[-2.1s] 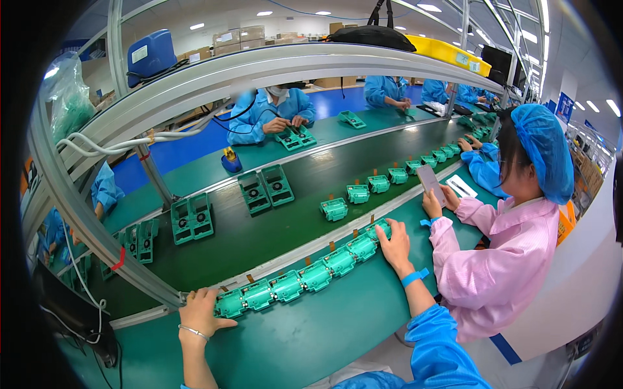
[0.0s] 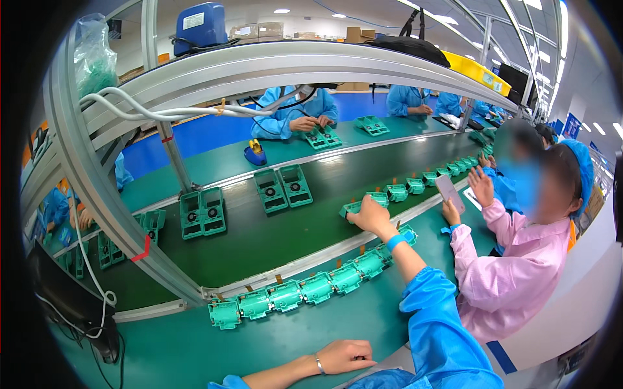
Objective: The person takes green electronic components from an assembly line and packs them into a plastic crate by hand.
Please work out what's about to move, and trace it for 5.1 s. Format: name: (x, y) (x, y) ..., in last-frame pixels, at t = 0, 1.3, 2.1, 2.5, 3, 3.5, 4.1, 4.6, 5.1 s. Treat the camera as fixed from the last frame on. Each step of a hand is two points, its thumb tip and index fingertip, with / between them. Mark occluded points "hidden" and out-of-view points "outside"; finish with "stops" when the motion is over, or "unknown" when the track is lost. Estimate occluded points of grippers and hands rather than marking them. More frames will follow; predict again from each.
green plastic component: (352, 209) (373, 199) (327, 315) (299, 341) (309, 337) (199, 335) (198, 328) (206, 326) (206, 326)
left hand: (371, 364)/(365, 362) (375, 362)/(367, 360) (382, 365)/(371, 361) (365, 366)/(357, 362) (321, 345)/(292, 313) (215, 347)/(192, 314) (243, 326)/(227, 292) (263, 316)/(243, 284) (262, 315)/(244, 288)
right hand: (348, 215)/(366, 202) (359, 208)/(383, 191) (344, 327)/(333, 286) (311, 352)/(301, 312) (327, 328)/(318, 312) (326, 329)/(318, 315) stops

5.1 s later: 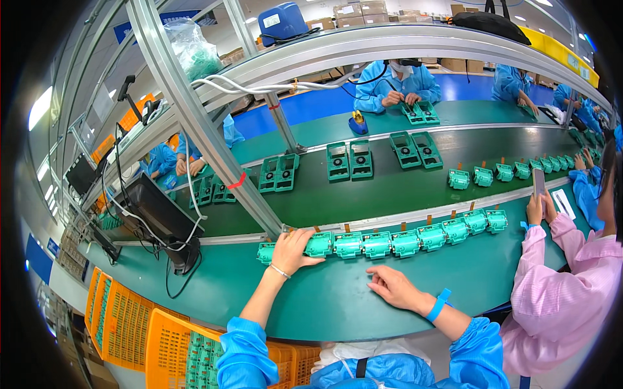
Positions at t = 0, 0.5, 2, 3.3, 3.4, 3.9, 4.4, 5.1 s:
pair of green plastic components: (306, 245) (209, 279) (232, 354) (230, 360) stops
left hand: (321, 260)/(313, 232) (230, 293)/(205, 264) (250, 353)/(226, 350) outside/(209, 388) outside outside outside (258, 291)/(255, 271)
right hand: (369, 287)/(368, 274) (382, 286)/(377, 273) (388, 283)/(381, 272) (392, 282)/(385, 271) (391, 282)/(383, 271) (394, 279)/(386, 270) (385, 286)/(380, 275) (368, 296)/(366, 282)

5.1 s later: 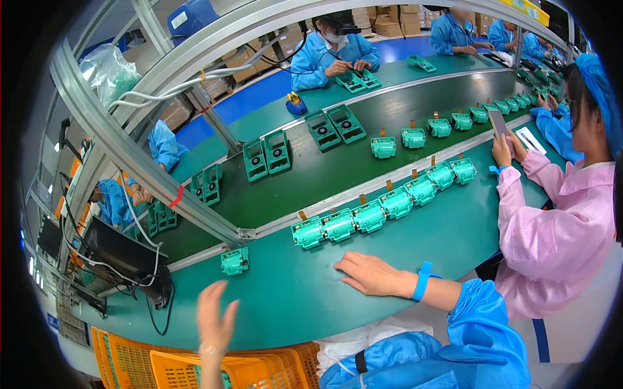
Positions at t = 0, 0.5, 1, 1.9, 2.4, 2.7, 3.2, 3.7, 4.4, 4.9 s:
pair of green plastic components: (323, 230) (327, 227) (303, 225) (172, 351) outside outside outside outside outside outside
left hand: (234, 307)/(223, 288) (341, 242)/(330, 212) (318, 242)/(305, 211) (192, 362)/(159, 344) outside outside outside outside outside outside
right hand: (345, 281)/(338, 268) (342, 282)/(336, 270) (341, 280)/(337, 269) (344, 281)/(338, 272) (361, 266)/(350, 259) (364, 263)/(353, 256) stops

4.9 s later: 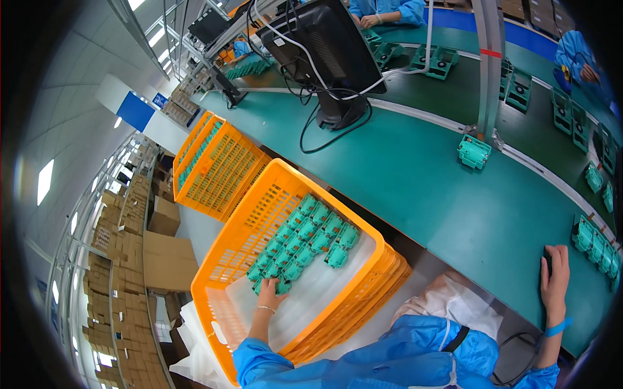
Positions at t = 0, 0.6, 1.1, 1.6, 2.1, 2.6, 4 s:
green plastic component: (474, 152) (474, 152) (474, 152) (467, 151) (512, 187) (553, 215) (535, 193)
green plastic component: (584, 236) (584, 236) (584, 236) (584, 236) (584, 236) (584, 236) (548, 212)
left hand: (287, 297)/(277, 281) (273, 274)/(263, 260) (434, 206)/(447, 190) (452, 170)/(463, 131) (494, 207)/(514, 157) (537, 233)/(553, 184) (536, 234)/(554, 194)
right hand: (547, 261)/(549, 250) (537, 267)/(543, 256) (533, 261)/(538, 256) (531, 264)/(536, 258) (537, 258)/(546, 249) unknown

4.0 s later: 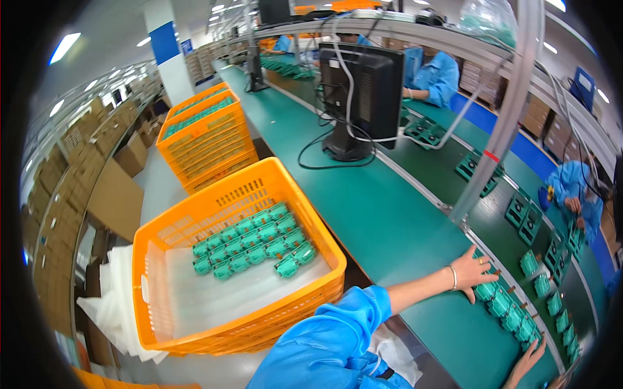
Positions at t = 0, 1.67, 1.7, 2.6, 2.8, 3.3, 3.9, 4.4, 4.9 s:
green plastic component: (479, 270) hidden hidden (247, 282) (251, 276) (247, 281) hidden hidden hidden
green plastic component: (486, 289) (263, 272) (265, 273) (272, 269) (275, 268) (261, 283) stops
pair of green plastic components: (506, 310) (506, 310) (506, 310) (506, 310) (506, 310) (506, 310) (506, 310) (506, 310) (493, 293)
left hand: (469, 304)/(495, 276) (270, 287)/(257, 264) (271, 287)/(258, 264) (286, 281)/(280, 258) (274, 289)/(267, 262) (255, 298)/(244, 272) (247, 248)/(238, 224) (466, 318)/(490, 297) (477, 316)/(498, 291)

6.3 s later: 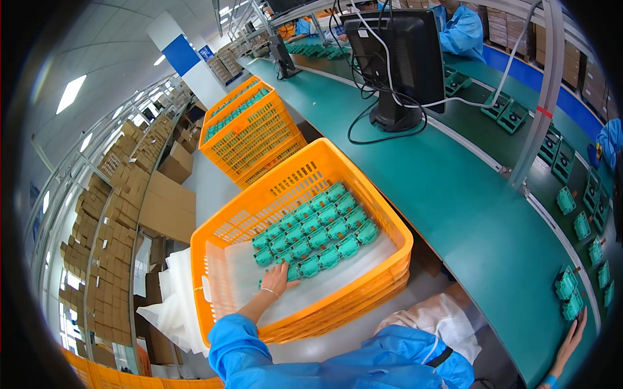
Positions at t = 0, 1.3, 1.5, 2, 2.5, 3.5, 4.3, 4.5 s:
pair of green plastic components: (273, 279) (269, 268) (265, 271) (268, 267) hidden hidden hidden hidden
pair of green plastic components: (568, 295) (568, 295) (568, 295) (568, 295) (568, 295) (565, 288) (564, 259) (437, 160)
left hand: (298, 285)/(287, 265) (277, 283)/(271, 258) (272, 286)/(267, 261) (274, 280)/(267, 258) (264, 236)/(261, 214) (546, 311)/(571, 289) (534, 272)/(567, 245) (416, 191)/(419, 140)
right hand: (577, 322)/(585, 308) (578, 324)/(586, 312) (578, 321)/(586, 308) (577, 323)/(585, 310) (569, 323)/(578, 312) (561, 325)/(574, 311) (561, 333)/(574, 319) (564, 339)/(575, 323)

